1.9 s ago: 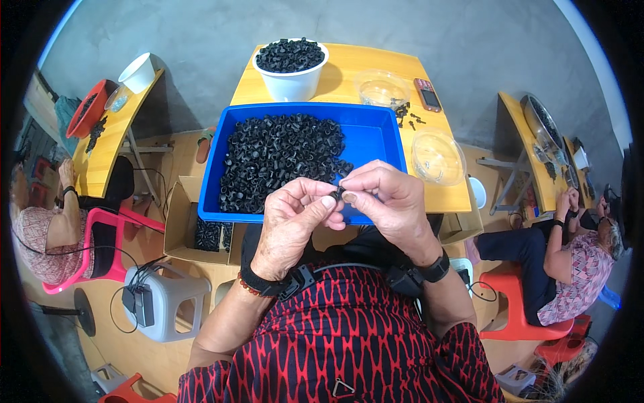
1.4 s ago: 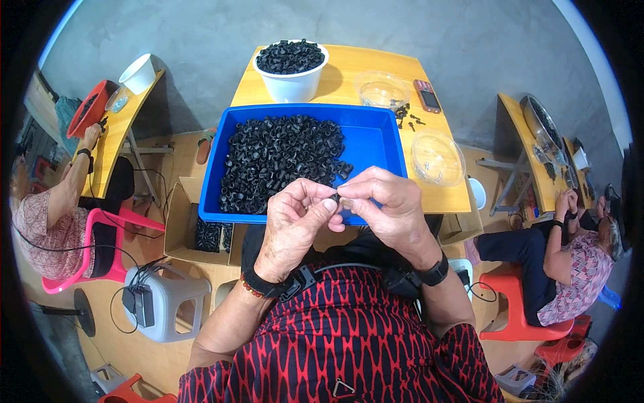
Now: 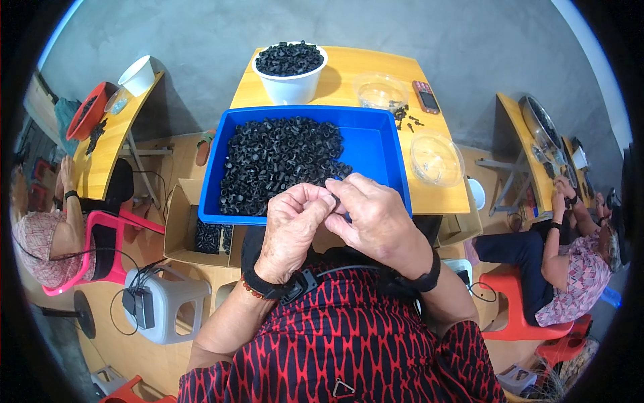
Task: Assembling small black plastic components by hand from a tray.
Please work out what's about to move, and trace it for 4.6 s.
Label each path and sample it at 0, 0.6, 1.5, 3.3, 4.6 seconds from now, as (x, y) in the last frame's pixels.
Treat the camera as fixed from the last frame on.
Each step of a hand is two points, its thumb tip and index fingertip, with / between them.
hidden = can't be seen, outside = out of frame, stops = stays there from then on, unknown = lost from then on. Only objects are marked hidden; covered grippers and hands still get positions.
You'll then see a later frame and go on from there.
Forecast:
left hand: (328, 197)/(332, 199) (332, 204)/(335, 205) (330, 200)/(333, 199) (318, 193)/(318, 185) unknown
right hand: (331, 222)/(329, 185) (335, 217)/(334, 182) (334, 209)/(330, 179) (328, 191)/(323, 183) (439, 170)/(438, 170)

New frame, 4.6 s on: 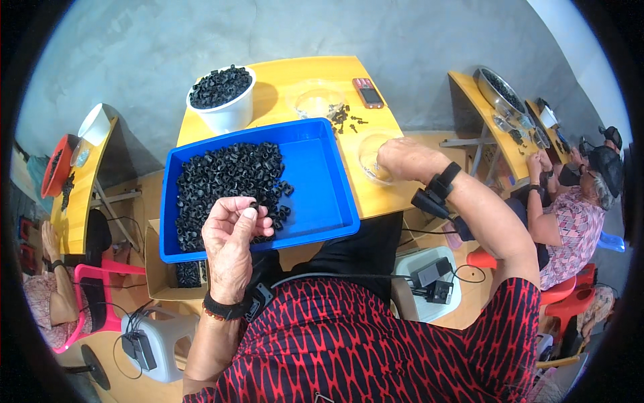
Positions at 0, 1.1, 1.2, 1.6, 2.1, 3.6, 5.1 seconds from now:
small metal spring: hidden (334, 192) (328, 195) (313, 209) (313, 208) (307, 197) (301, 199)
right hand: (390, 165)/(390, 165) (340, 194)/(331, 186) (334, 198)/(325, 189) (317, 212)/(310, 206) (318, 211)/(313, 204) (315, 197)/(307, 190) (307, 200)/(302, 192)

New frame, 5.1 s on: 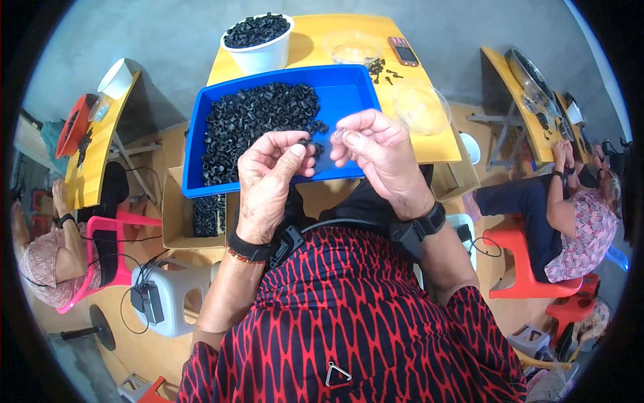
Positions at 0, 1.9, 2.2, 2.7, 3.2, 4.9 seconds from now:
left hand: (300, 146)/(305, 137) (307, 168)/(306, 159) (313, 166)/(313, 159) (317, 168)/(317, 162) (318, 160)/(315, 154) unknown
right hand: (346, 133)/(341, 126) (348, 148)/(351, 144) (353, 144)/(355, 141) (356, 140)/(358, 137) (364, 132)/(365, 129) (357, 145)/(358, 142)

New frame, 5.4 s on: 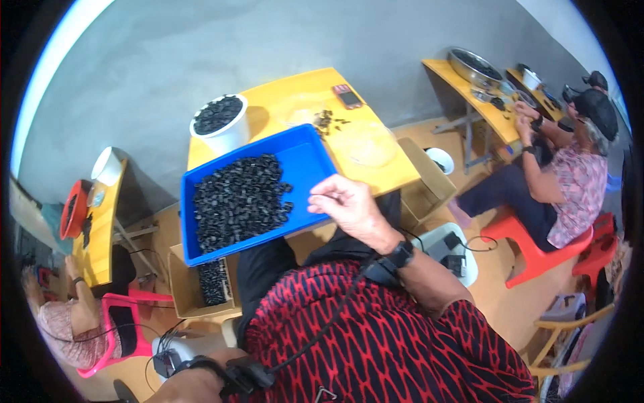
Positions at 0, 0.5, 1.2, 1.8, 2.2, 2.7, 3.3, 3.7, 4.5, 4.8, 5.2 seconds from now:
small black plastic socket: hidden (248, 208) (262, 207) (263, 209) (265, 207) (264, 208) (263, 209) (240, 203) (220, 201) stops
small metal spring: hidden (305, 163) (290, 180) (283, 190) (273, 202) hidden hidden hidden hidden hidden hidden
right hand: (308, 202)/(306, 197) (310, 164)/(302, 153) (299, 179)/(289, 168) (292, 187)/(285, 182) (281, 198)/(274, 184) (277, 212)/(260, 207) (280, 198)/(270, 186) (295, 177)/(284, 170) (285, 190)/(281, 189) stops

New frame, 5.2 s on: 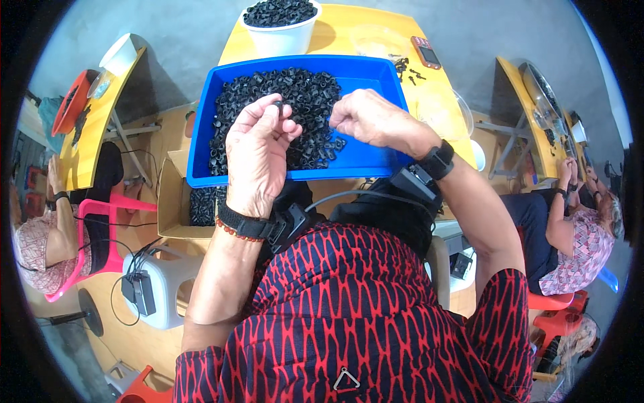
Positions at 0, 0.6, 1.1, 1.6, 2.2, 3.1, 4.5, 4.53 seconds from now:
small black plastic socket: (278, 106) (279, 105) (282, 104) (281, 103) (281, 103) (317, 116) (337, 129) (337, 129)
small black plastic cap: hidden hidden hidden hidden hidden (344, 111) (341, 128) (341, 128)
left hand: (270, 105)/(275, 97) (272, 106)/(277, 98) (274, 105)/(279, 97) (272, 104)/(278, 96) (272, 105)/(279, 96) (312, 118)/(317, 107) (330, 134)/(334, 126) (329, 134)/(334, 127)
right hand: (346, 125)/(342, 122) (342, 127)/(344, 124) (414, 66)/(416, 67) (351, 100)/(345, 94) (344, 107)/(338, 104) (352, 110)/(341, 103) (346, 133)/(344, 123) (346, 133)/(344, 124)

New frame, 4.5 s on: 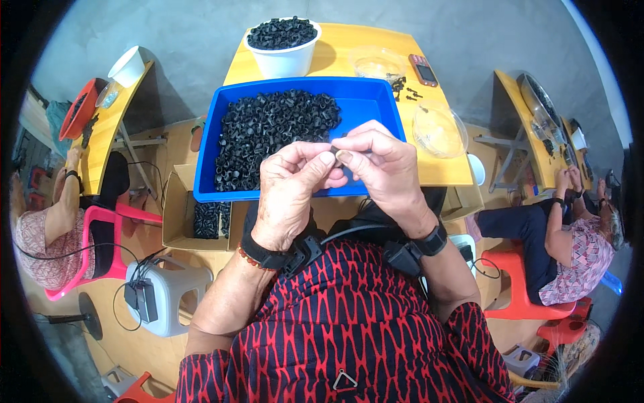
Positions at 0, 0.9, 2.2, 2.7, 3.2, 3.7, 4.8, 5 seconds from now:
small black plastic socket: (332, 151) (341, 157) (334, 153) (330, 153) (307, 139) hidden hidden hidden
small black plastic cap: (336, 150) (345, 155) (337, 151) (332, 151) (310, 138) hidden hidden hidden
small black plastic socket: hidden hidden hidden hidden hidden (359, 147) (330, 160) (322, 135)
left hand: (325, 156)/(329, 149) (336, 161)/(338, 158) (331, 159)/(332, 156) (330, 162)/(331, 155) (303, 140)/(300, 141) (154, 175)/(149, 174) (331, 163)/(327, 155) (323, 139)/(315, 136)
right hand: (341, 155)/(339, 146) (342, 174)/(343, 145) (336, 168)/(331, 140) (330, 175)/(327, 145) (336, 153)/(335, 123) (365, 150)/(360, 142) (344, 165)/(342, 162) (426, 114)/(420, 109)

